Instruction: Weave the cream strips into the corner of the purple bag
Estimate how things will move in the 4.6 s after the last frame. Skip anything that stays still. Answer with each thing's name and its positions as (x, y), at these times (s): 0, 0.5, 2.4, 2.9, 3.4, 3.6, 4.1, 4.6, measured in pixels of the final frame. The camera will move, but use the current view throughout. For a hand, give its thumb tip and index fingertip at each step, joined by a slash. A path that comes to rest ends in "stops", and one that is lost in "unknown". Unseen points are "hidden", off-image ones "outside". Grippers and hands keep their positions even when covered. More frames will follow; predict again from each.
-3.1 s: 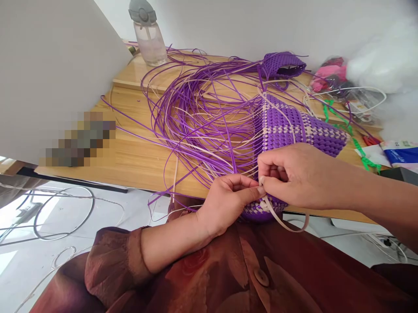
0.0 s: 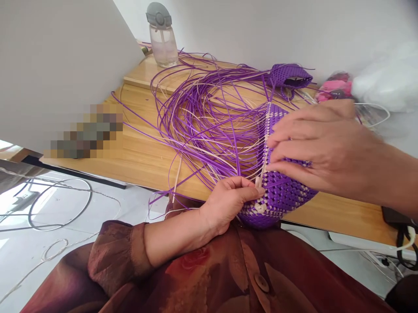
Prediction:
purple and cream woven bag: (291, 165) (297, 158) (300, 169) (298, 168) (296, 181) (298, 186) (304, 172) (298, 170)
cream plastic strip: (265, 156) (272, 149) (269, 150) (267, 148) (272, 119) (273, 122) (269, 175) (265, 170)
purple plastic strip: hidden (276, 209) hidden hidden hidden (243, 175) (315, 189) (156, 148)
left hand: (278, 190)/(256, 195) (274, 196)/(258, 197) (270, 193)/(259, 195) (274, 191)/(257, 194) (283, 198)/(261, 195) (287, 195)/(263, 196) (283, 192)/(262, 195) (279, 188)/(258, 192)
right hand: (272, 161)/(271, 165) (284, 197)/(285, 206) unknown

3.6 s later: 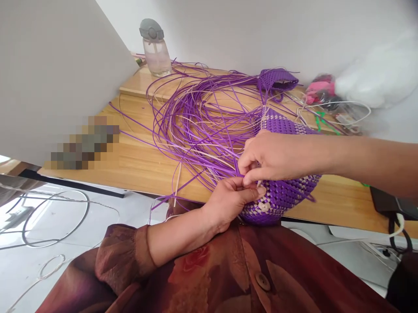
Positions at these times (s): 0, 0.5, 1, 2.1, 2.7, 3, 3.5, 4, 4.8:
purple and cream woven bag: (290, 181) (295, 168) (289, 167) (291, 144) (290, 168) (293, 172) (294, 164) (290, 162) (288, 136)
cream plastic strip: (264, 123) (263, 172) (260, 169) (264, 131) (266, 129) (267, 128) (266, 123) (269, 122) (257, 179)
purple plastic strip: (240, 175) (307, 183) (156, 153) (149, 173) (149, 177) (153, 175) stops
left hand: (280, 190)/(260, 193) (277, 187)/(259, 192) (273, 184)/(255, 190) (262, 180)/(252, 188) (253, 188)/(255, 187) (254, 189)/(257, 188) stops
right hand: (249, 178)/(259, 184) (255, 165)/(265, 153) (235, 154)/(240, 150) (233, 182)/(243, 184) (258, 185)/(262, 187) (260, 181)/(265, 186) (259, 178)/(264, 181) (241, 164)/(250, 168) (264, 175)/(264, 184)

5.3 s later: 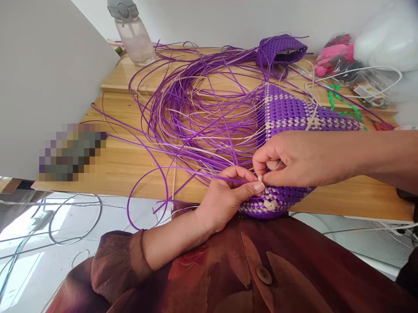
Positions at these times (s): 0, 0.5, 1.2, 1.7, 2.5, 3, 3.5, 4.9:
purple and cream woven bag: (295, 127) (297, 133) (302, 138) (304, 142) (307, 146) (307, 146) (310, 145) (316, 147)
cream plastic strip: (261, 177) (270, 173) (273, 178) (253, 146) (266, 145) (262, 150) (261, 150) (275, 158)
purple plastic strip: (138, 181) (139, 182) (139, 184) (137, 185) (141, 189) (144, 188) (149, 188) (157, 183)
left hand: (275, 182)/(254, 182) (284, 193)/(256, 195) (295, 199)/(263, 198) (294, 196)/(260, 195) (301, 203)/(264, 197) (301, 199)/(263, 195) (302, 200)/(265, 192) (314, 207)/(275, 199)
right hand: (264, 181)/(268, 185) (268, 187)/(270, 191) (267, 186)/(285, 194) (303, 196)/(278, 200) (304, 209)/(277, 207) (314, 201)/(287, 204) (295, 208)/(289, 210) unknown

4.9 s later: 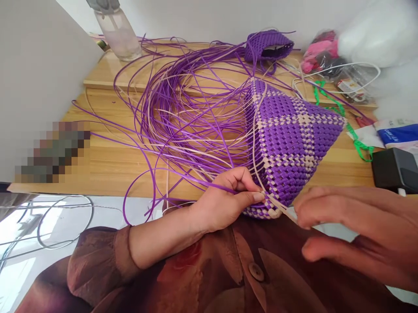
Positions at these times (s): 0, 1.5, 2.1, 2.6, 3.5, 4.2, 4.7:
purple and cream woven bag: (290, 141) (296, 142) (296, 143) (290, 145) (284, 146) stops
cream plastic strip: (254, 152) (256, 152) (258, 155) (256, 158) (244, 162) (248, 163) (246, 165)
purple plastic strip: (135, 180) (184, 180) (185, 181) (176, 194) (168, 197) stops
left hand: (286, 198)/(255, 193) (276, 199)/(262, 197) (281, 205)/(263, 199) (282, 207)/(257, 208) (278, 229)/(254, 209) (286, 239)/(266, 229) (293, 236)/(268, 226)

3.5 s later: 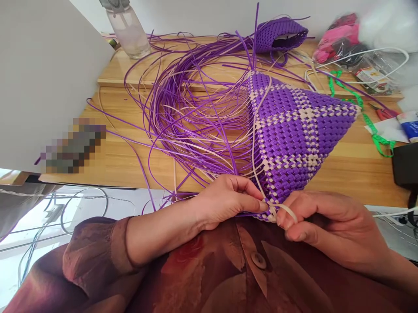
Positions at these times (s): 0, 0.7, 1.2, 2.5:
purple and cream woven bag: (295, 137) (296, 142) (298, 139) (291, 161)
cream plastic strip: (253, 155) (257, 155) (255, 158) (261, 142)
left hand: (287, 219)/(262, 201) (295, 228)/(274, 220) (302, 225)/(276, 218) (289, 193)/(255, 213)
right hand: (283, 231)/(291, 236) (304, 248)/(311, 254) (283, 197)/(281, 203) (256, 105)/(270, 113)

